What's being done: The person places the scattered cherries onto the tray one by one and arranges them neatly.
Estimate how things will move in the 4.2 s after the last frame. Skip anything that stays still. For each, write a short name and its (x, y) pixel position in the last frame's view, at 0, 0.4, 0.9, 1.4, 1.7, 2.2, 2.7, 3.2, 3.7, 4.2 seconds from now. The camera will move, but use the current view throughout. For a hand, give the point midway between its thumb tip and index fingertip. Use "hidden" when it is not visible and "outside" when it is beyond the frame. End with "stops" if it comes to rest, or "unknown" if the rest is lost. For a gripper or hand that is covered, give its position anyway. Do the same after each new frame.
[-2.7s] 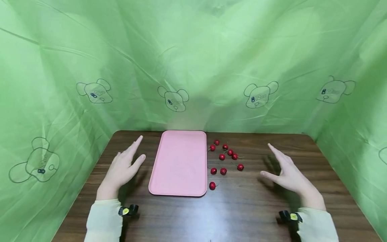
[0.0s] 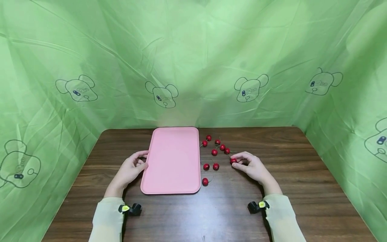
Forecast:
red cherry: (233, 161) (236, 160) (234, 159) (216, 141) (206, 137) (188, 133) (170, 138) (159, 145) stops
right hand: (232, 162) (235, 161) (233, 161) (214, 143) (204, 138) (186, 134) (168, 139) (156, 146) stops

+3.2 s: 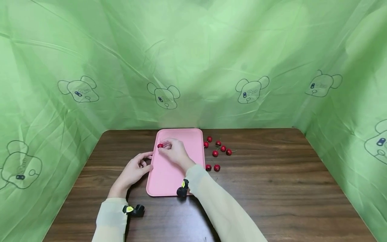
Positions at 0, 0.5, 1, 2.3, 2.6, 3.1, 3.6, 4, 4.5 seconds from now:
right hand: (157, 147) (157, 149) (157, 150) (174, 143) (188, 142) (210, 143) (230, 145) (232, 149) (230, 151)

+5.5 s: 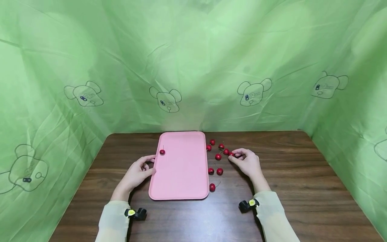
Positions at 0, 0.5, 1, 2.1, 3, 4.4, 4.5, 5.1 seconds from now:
red cherry: (232, 155) (233, 155) (232, 155) (232, 155) (211, 143) (171, 150) stops
right hand: (231, 156) (231, 157) (231, 157) (231, 156) (210, 145) (169, 151) stops

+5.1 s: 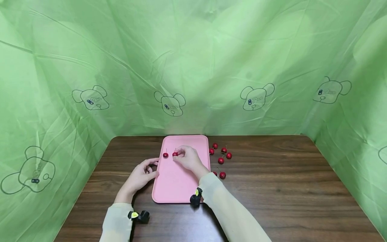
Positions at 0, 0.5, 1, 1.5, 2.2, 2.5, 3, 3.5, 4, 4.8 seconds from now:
right hand: (172, 156) (173, 156) (176, 155) (186, 150) (226, 147) (234, 152) (232, 153) (231, 154) stops

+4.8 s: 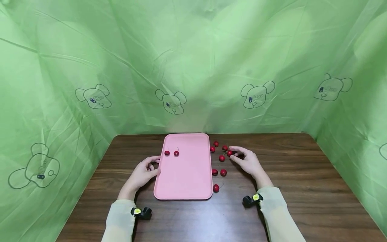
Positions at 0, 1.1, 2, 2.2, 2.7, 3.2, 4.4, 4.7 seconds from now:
red cherry: (230, 153) (230, 154) (229, 150) (225, 149) (203, 150) (189, 149) (187, 153) (187, 153)
right hand: (230, 153) (229, 155) (228, 152) (224, 150) (202, 151) (188, 150) (184, 154) (185, 153)

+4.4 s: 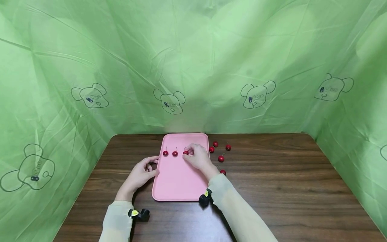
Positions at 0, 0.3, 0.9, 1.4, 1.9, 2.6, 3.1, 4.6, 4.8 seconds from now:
right hand: (183, 154) (184, 154) (196, 148) (215, 146) (236, 144) (231, 147) (227, 148) (226, 150) (226, 151)

